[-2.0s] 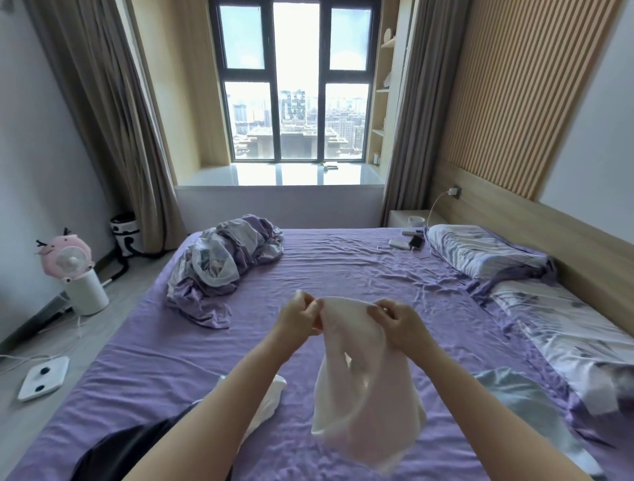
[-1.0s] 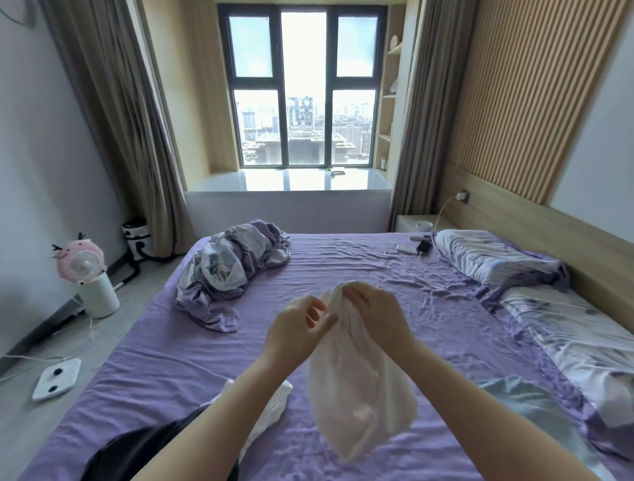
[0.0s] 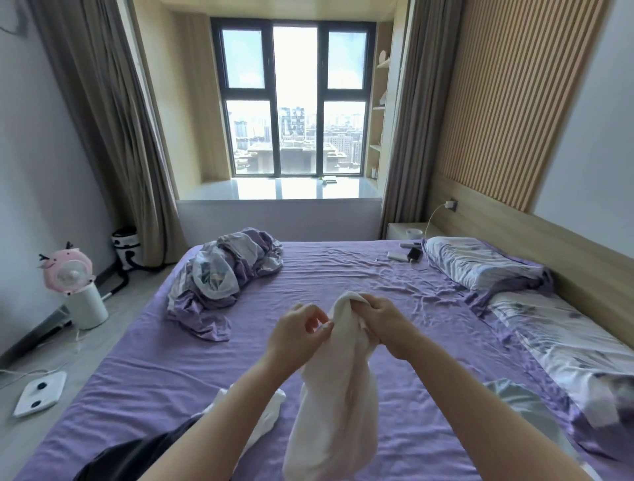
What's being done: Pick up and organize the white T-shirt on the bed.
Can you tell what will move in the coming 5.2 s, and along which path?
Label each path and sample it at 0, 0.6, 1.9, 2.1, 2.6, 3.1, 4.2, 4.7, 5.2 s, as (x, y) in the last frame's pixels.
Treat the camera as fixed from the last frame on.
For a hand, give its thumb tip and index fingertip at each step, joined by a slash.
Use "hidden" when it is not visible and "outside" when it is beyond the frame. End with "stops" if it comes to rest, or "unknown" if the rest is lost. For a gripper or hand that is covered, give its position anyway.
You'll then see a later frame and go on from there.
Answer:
white short-sleeved T-shirt: (335, 395) (334, 393) (335, 407) (337, 408) (328, 394) (314, 397) (318, 382) (326, 380) (298, 351)
left hand: (329, 324)/(326, 325) (316, 293)/(315, 289) (322, 333)/(306, 328) (330, 334)/(328, 344) (315, 282)/(308, 292) (319, 345)/(319, 338) (302, 296)/(308, 282) (319, 292)/(320, 301) (311, 244)/(329, 241)
right hand: (351, 299)/(341, 304) (366, 299)/(370, 318) (331, 323)/(314, 321) (342, 319)/(326, 319) (354, 327)/(353, 315) (333, 306)/(334, 312) (324, 286)/(331, 300) (324, 313)/(315, 310) (344, 348)/(342, 320)

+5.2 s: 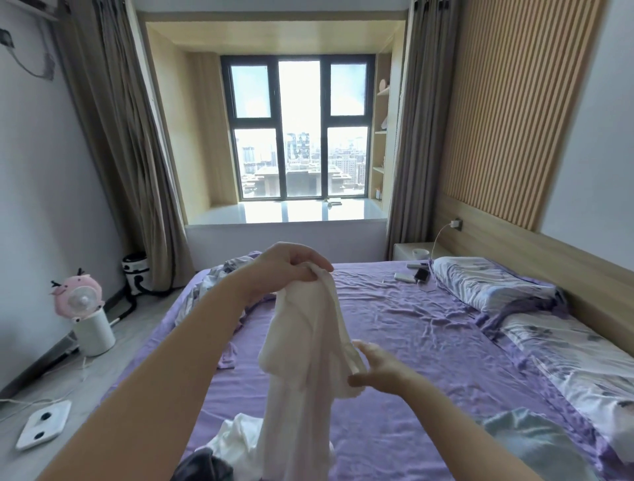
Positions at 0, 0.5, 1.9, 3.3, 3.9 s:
white short-sleeved T-shirt: (302, 382) (318, 410) (292, 404) outside outside
left hand: (313, 273)/(330, 269) (286, 291)/(282, 287) (261, 271)/(258, 271) (304, 381)/(297, 386) (312, 407)/(311, 408)
right hand: (350, 378)/(347, 347) (359, 323)/(376, 330) (372, 313)/(376, 312) (373, 367)/(375, 376) (393, 420)/(393, 423)

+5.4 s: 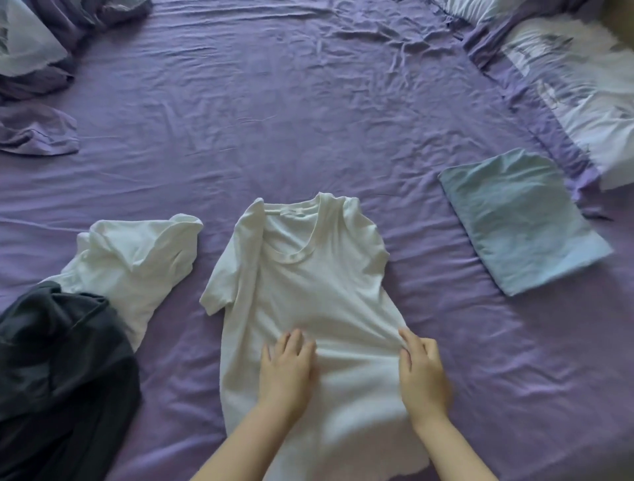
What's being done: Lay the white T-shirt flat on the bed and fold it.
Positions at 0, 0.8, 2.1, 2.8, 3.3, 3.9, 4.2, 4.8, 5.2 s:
white short-sleeved T-shirt: (319, 342) (339, 285) (333, 263) (332, 265) (340, 263) (339, 274) (329, 269) (326, 284) (329, 294)
left hand: (311, 359)/(312, 335) (338, 202)/(327, 181) (383, 209)/(390, 206) (402, 220)/(403, 194) (374, 196)/(374, 195) (369, 186)/(369, 185) (377, 228)/(382, 224) (391, 229)/(381, 206) (316, 236)/(312, 215)
right hand: (403, 348)/(400, 327) (403, 242)/(404, 233) (411, 220)/(411, 215) (429, 214)/(427, 211) (410, 229)/(408, 230) (412, 235)/(417, 236) (406, 228)/(414, 236) (403, 237)/(412, 216) (357, 245)/(340, 227)

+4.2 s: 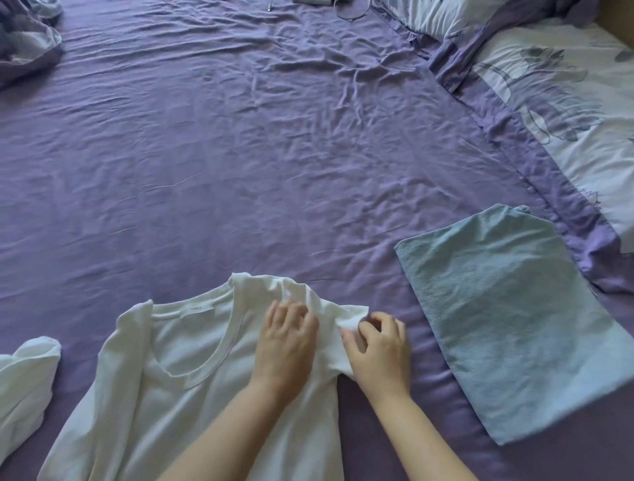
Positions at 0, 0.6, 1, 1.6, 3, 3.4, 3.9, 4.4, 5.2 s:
white short-sleeved T-shirt: (223, 422) (223, 438) (228, 453) (193, 460) (176, 478) outside outside outside outside
left hand: (304, 337)/(309, 333) (326, 335)/(315, 299) (216, 359)/(216, 323) (119, 362)/(82, 371) outside/(4, 380) (132, 444)/(144, 396) outside/(184, 467) outside outside
right hand: (344, 334)/(356, 346) (342, 345)/(353, 315) (276, 366)/(255, 337) (123, 331)/(121, 319) (70, 408)/(59, 363) (141, 443)/(162, 394) outside/(263, 464) outside outside

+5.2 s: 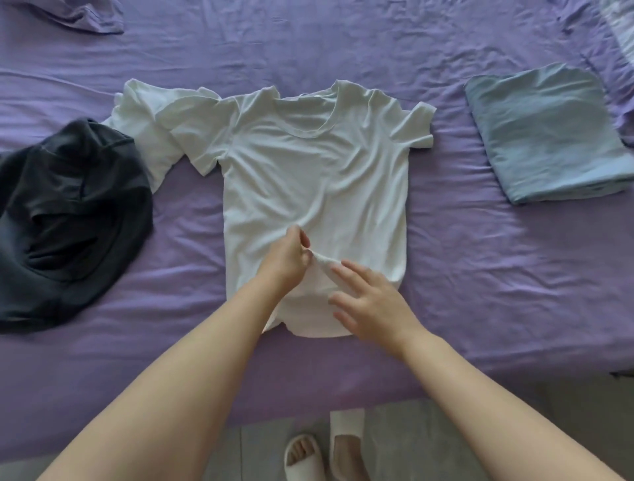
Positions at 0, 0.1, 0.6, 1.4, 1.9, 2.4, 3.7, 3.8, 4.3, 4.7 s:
white short-sleeved T-shirt: (315, 208) (314, 208) (314, 209) (322, 216) (323, 218) (329, 220) (316, 224) (315, 221) (319, 206) (316, 197)
left hand: (306, 249)/(308, 246) (309, 268)/(319, 271) (319, 318)/(328, 315) (319, 328)/(346, 290) (323, 333)/(350, 307) (317, 340)/(332, 314) (262, 322)/(265, 288) (273, 318)/(285, 280) (334, 213)/(337, 202) (357, 174)/(360, 154)
right hand: (336, 318)/(340, 305) (342, 344)/(341, 324) (359, 325)/(360, 308) (416, 317)/(418, 277) (452, 320)/(439, 305) (388, 341)/(375, 309) (313, 324)/(305, 294) (328, 320)/(319, 284) (361, 199)/(350, 180) (383, 150)/(379, 137)

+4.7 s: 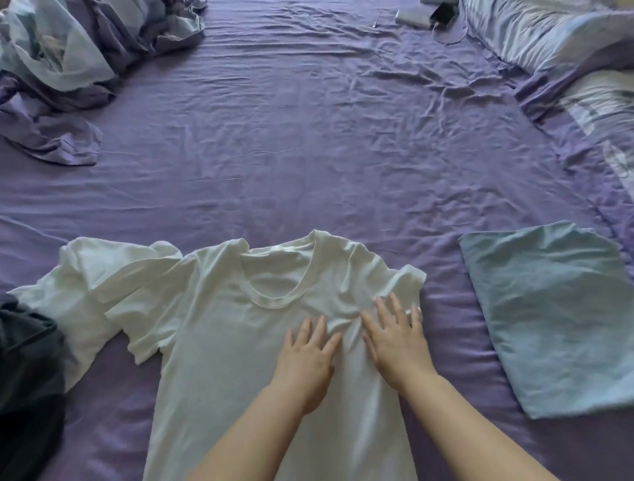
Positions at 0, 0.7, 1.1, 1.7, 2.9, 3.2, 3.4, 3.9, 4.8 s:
white short-sleeved T-shirt: (277, 392) (287, 342) (281, 348) (270, 362) (270, 372) (283, 377) (281, 389) (281, 409) (278, 404)
left hand: (331, 359)/(337, 326) (361, 240)/(353, 253) (352, 263)/(356, 255) (345, 303)/(343, 267) (216, 281)/(208, 279) (239, 332)/(222, 293) (247, 357)/(230, 314) outside outside
right hand: (364, 328)/(361, 304) (362, 307)/(355, 258) (359, 359)/(358, 316) (348, 345)/(353, 319) (238, 300)/(236, 275) (253, 345)/(248, 315) (260, 381)/(268, 355) outside outside

